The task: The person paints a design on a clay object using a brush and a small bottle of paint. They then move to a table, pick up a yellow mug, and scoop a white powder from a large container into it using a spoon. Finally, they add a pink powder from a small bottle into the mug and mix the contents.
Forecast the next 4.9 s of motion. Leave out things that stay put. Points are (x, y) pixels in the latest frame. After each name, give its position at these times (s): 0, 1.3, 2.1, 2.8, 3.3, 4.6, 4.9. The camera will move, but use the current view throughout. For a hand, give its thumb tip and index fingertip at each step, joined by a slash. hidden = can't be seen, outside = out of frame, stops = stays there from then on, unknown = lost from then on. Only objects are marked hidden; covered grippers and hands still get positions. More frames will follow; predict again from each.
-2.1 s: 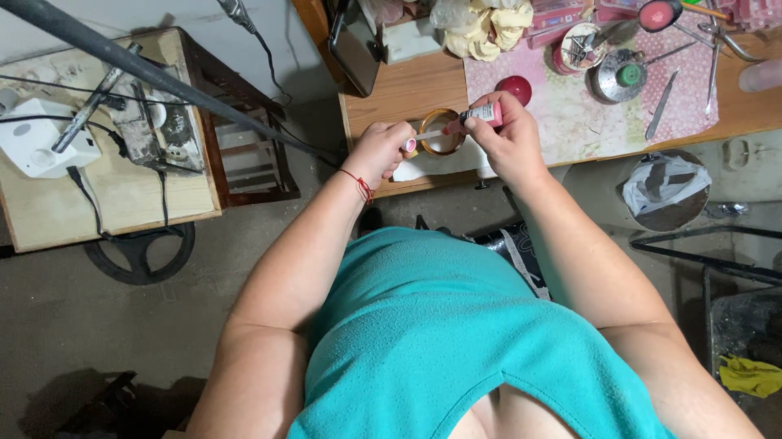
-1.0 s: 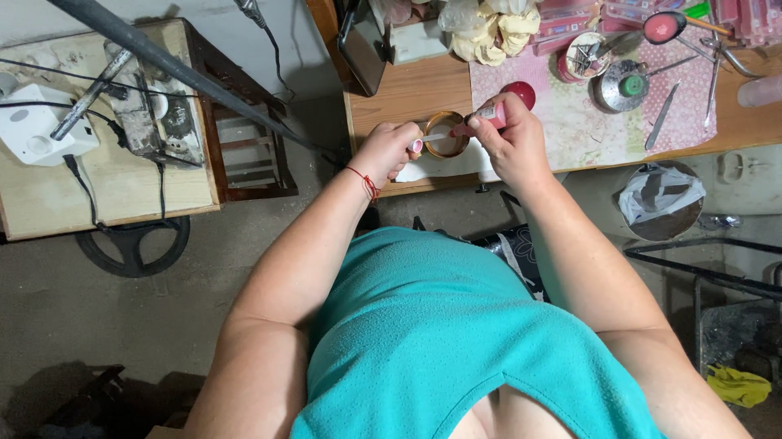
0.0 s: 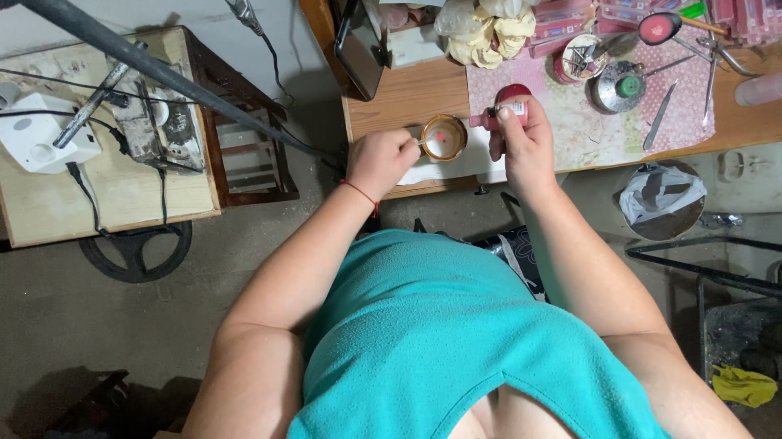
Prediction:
small pink pigment bottle: (503, 116) (483, 116) (483, 115) (502, 119) (501, 130) (629, 182) (618, 175)
left hand: (415, 145)/(408, 157) (413, 140)/(413, 153) (416, 138)/(416, 151) (414, 147)/(401, 156) (424, 159)/(410, 159) outside outside
right hand: (501, 108)/(498, 108) (468, 113)/(481, 114) (467, 114)/(478, 116) (515, 103)/(505, 111) (510, 126)/(499, 120) (637, 200)/(636, 180) (624, 192)/(628, 168)

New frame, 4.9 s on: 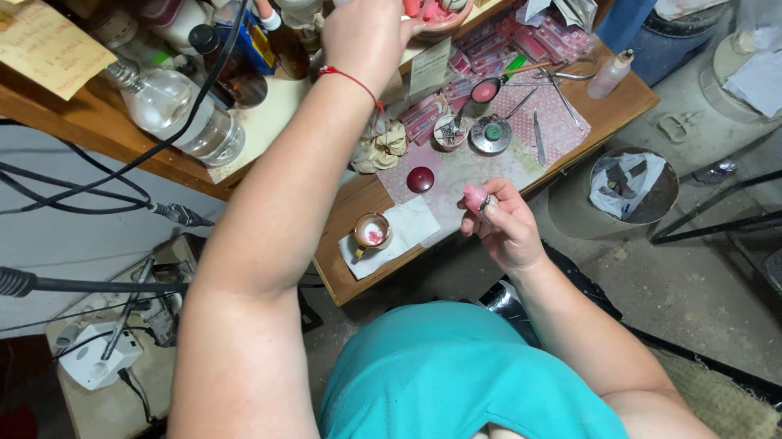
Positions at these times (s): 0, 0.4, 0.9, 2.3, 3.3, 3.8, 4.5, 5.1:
small pink pigment bottle: (479, 201) (475, 203) (436, 226) (399, 238) (369, 64) (351, 48) stops
small white bottle cap: hidden (423, 87) (417, 214) (380, 229) (373, 44) (354, 16) (354, 16) hidden
large clear jar of pink powder: hidden hidden hidden hidden hidden hidden outside (167, 43)
left hand: (422, 23)/(396, 16) (430, 91)/(429, 74) (426, 209)/(425, 203) (396, 218)/(384, 229) (356, 302)/(354, 278) (331, 325)/(331, 308) (333, 320)/(331, 305) (289, 335)/(284, 313)
right hand: (486, 211)/(483, 193) (480, 216)/(483, 196) (435, 229)/(446, 219) (401, 243)/(413, 227) (382, 71)/(390, 44) (392, 54)/(399, 42) outside unknown

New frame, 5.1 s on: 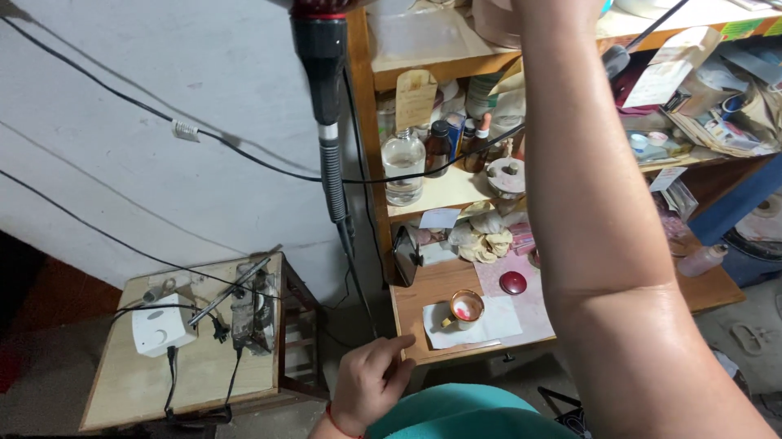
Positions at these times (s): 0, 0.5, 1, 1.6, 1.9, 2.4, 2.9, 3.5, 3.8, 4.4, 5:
large clear jar of pink powder: (524, 131) (520, 218) (453, 359) (459, 374) (450, 373) (462, 372) (467, 368) (457, 356) (454, 358) (453, 357) (467, 364)
round white jar lid: hidden (540, 161) (474, 342) (587, 339) (546, 305) stops
white plastic measuring spoon: hidden hidden hidden (462, 392) (462, 392) hidden hidden (489, 356) stops
left hand: (411, 358)/(411, 338) (423, 366)/(412, 248) (430, 422)/(443, 322) (438, 424)/(444, 336) (425, 423)/(432, 331) (439, 431)/(449, 331) (447, 423)/(454, 328) (436, 411)/(440, 321) (433, 412)/(436, 321) (437, 408)/(433, 322) (453, 418)/(451, 329)

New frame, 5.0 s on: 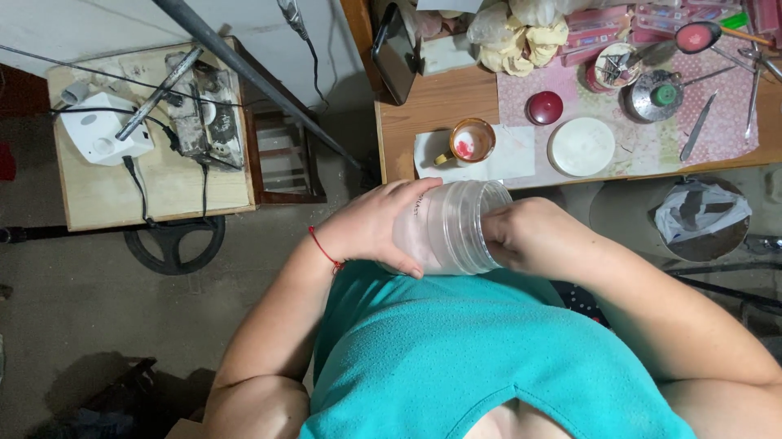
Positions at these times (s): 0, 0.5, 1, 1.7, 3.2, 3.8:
large clear jar of pink powder: (452, 228) (438, 219) (437, 220) (418, 219) (442, 232) (431, 220)
white plastic measuring spoon: (488, 206) (486, 209) (489, 208) (504, 145) hidden (482, 202)
left hand: (423, 284)/(442, 178) (407, 276)/(422, 170) (406, 274)/(418, 170) (398, 275)/(408, 177) (413, 289)/(429, 184) (400, 274)/(411, 173)
right hand: (488, 245)/(484, 244) (530, 192)/(515, 193) (535, 194)/(521, 195) (546, 158)/(537, 146) (473, 241)/(481, 247) (526, 184)/(514, 185)

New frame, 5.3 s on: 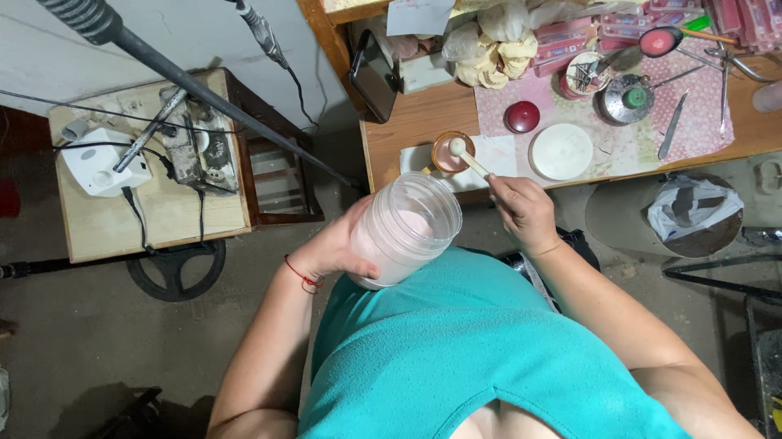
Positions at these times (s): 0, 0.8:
large clear jar of pink powder: (404, 229) (422, 233)
left hand: (384, 285)/(388, 194) (391, 283)/(412, 192)
right hand: (491, 191)/(486, 178) (443, 252)/(438, 235)

